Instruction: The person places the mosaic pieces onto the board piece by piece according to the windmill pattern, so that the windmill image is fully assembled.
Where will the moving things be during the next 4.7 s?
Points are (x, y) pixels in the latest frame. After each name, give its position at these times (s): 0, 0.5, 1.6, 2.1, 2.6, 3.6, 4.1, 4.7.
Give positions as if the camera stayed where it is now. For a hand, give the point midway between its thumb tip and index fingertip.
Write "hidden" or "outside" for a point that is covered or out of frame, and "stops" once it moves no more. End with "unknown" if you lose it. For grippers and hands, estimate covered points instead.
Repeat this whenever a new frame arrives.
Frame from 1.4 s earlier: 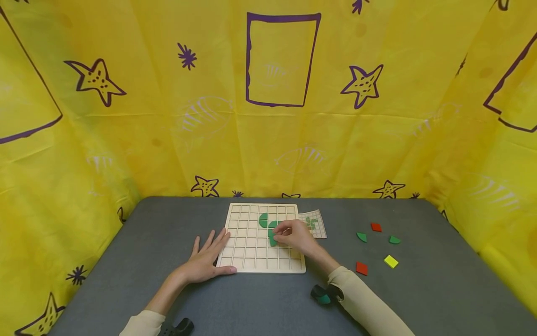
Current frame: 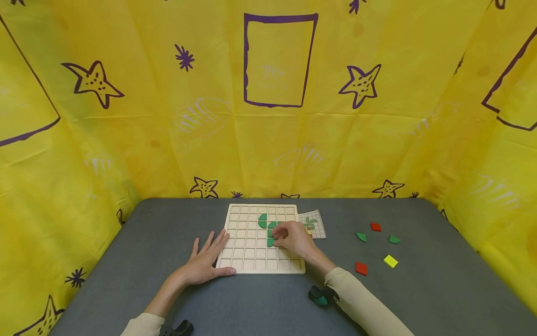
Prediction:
green quarter-circle tile: (394, 240) (394, 240) (394, 240) (394, 240) (394, 240) (393, 237) (387, 236) (381, 229)
right hand: (269, 242) (274, 237) (321, 219) (347, 220) (377, 225) (390, 238) (389, 235) (382, 227)

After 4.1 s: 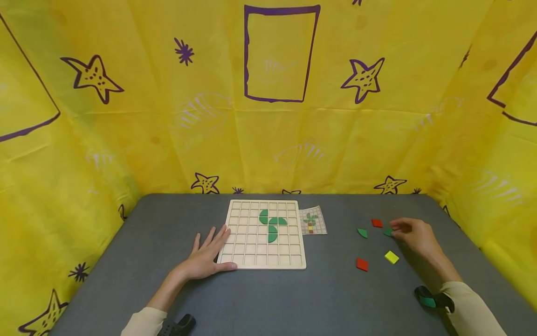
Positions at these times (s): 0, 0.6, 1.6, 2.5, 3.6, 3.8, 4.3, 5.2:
green quarter-circle tile: (388, 233) (382, 226) (356, 214) (329, 207) (294, 217) (290, 220) (277, 225) (261, 230)
right hand: (391, 232) (384, 224) (358, 212) (329, 205) (293, 214) (289, 217) (275, 223) (258, 226)

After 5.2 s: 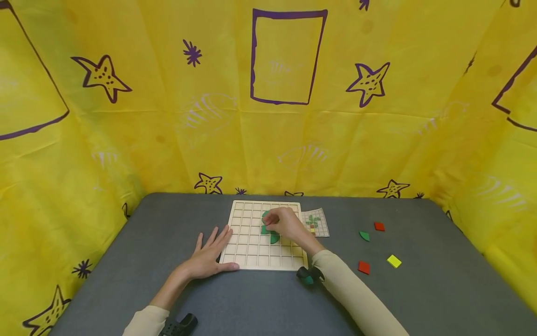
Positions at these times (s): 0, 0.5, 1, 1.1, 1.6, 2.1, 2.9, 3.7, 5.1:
right hand: (261, 227) (260, 227) (260, 226) (261, 225) (274, 219) (299, 215) (329, 218) (355, 225) (362, 231)

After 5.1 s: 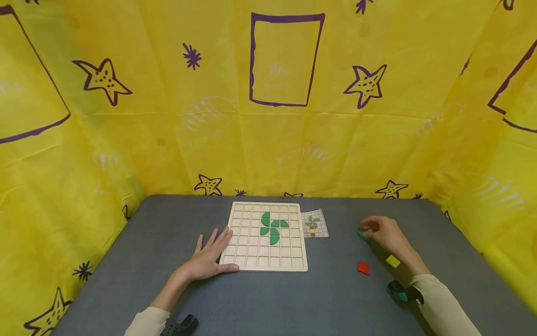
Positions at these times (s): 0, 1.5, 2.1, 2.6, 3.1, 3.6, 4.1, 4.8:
green quarter-circle tile: (362, 233) (329, 225) (313, 224) (307, 224) (296, 224) (284, 224) (273, 224) (257, 228)
right hand: (361, 231) (327, 223) (312, 221) (303, 220) (291, 221) (280, 222) (268, 223) (253, 226)

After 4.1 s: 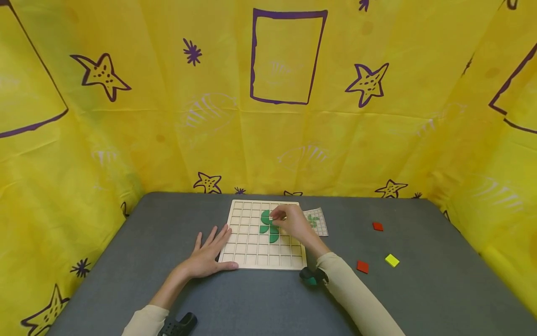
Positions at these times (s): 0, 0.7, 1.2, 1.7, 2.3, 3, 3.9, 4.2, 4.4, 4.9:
green quarter-circle tile: (273, 223) (257, 226) stops
right hand: (268, 221) (253, 225) (249, 225) (251, 226) (252, 226) (269, 216) (303, 212) (315, 213) (322, 214) (343, 216)

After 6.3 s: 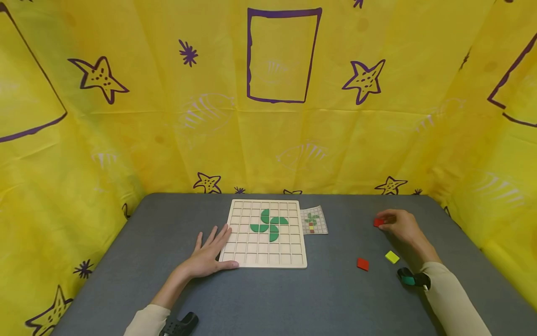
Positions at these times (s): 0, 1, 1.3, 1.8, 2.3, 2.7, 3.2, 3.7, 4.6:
red square tile: (379, 222) (364, 222) (357, 221) (335, 222) (312, 225) (299, 227) (277, 231) (264, 235) (263, 237)
right hand: (377, 224) (365, 219) (356, 219) (334, 220) (310, 223) (295, 226) (273, 230) (260, 234) (258, 235)

